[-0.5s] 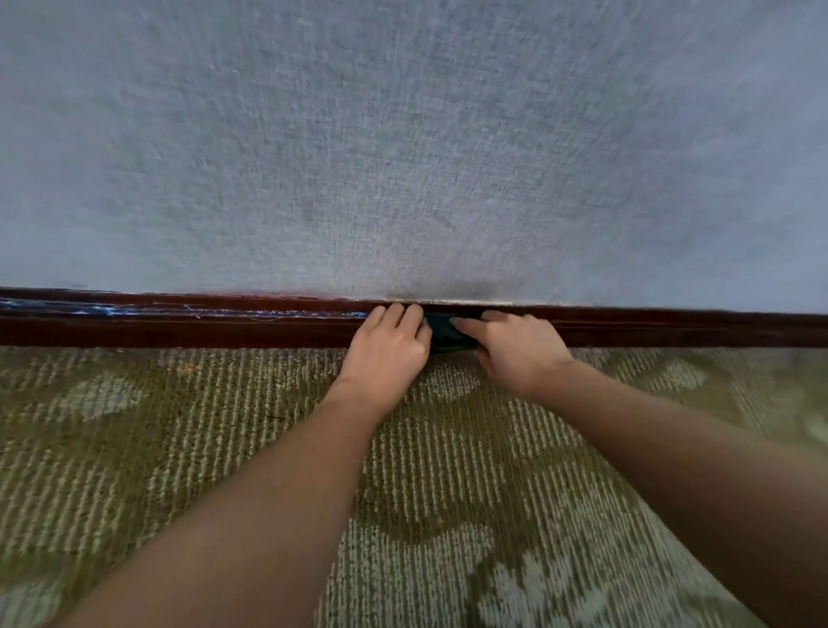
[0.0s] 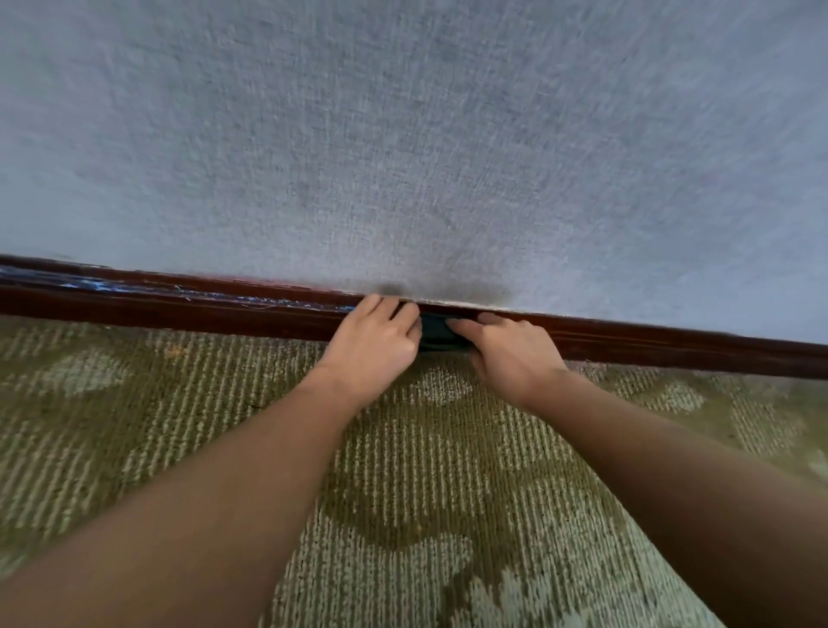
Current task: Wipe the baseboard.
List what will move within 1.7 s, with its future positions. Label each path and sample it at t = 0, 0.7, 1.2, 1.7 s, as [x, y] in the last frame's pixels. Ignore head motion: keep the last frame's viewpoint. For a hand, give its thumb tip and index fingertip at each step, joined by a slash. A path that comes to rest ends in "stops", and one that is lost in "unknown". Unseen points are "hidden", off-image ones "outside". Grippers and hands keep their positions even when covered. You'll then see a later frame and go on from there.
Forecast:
dark green cloth: [439, 333] [380, 328] [377, 328] [375, 340]
left hand: [381, 341]/[410, 310] [311, 361]/[333, 319] [336, 337]/[359, 293] [311, 365]/[332, 336]
right hand: [466, 338]/[443, 304] [417, 340]/[391, 296] [415, 337]/[388, 295] [410, 351]/[382, 318]

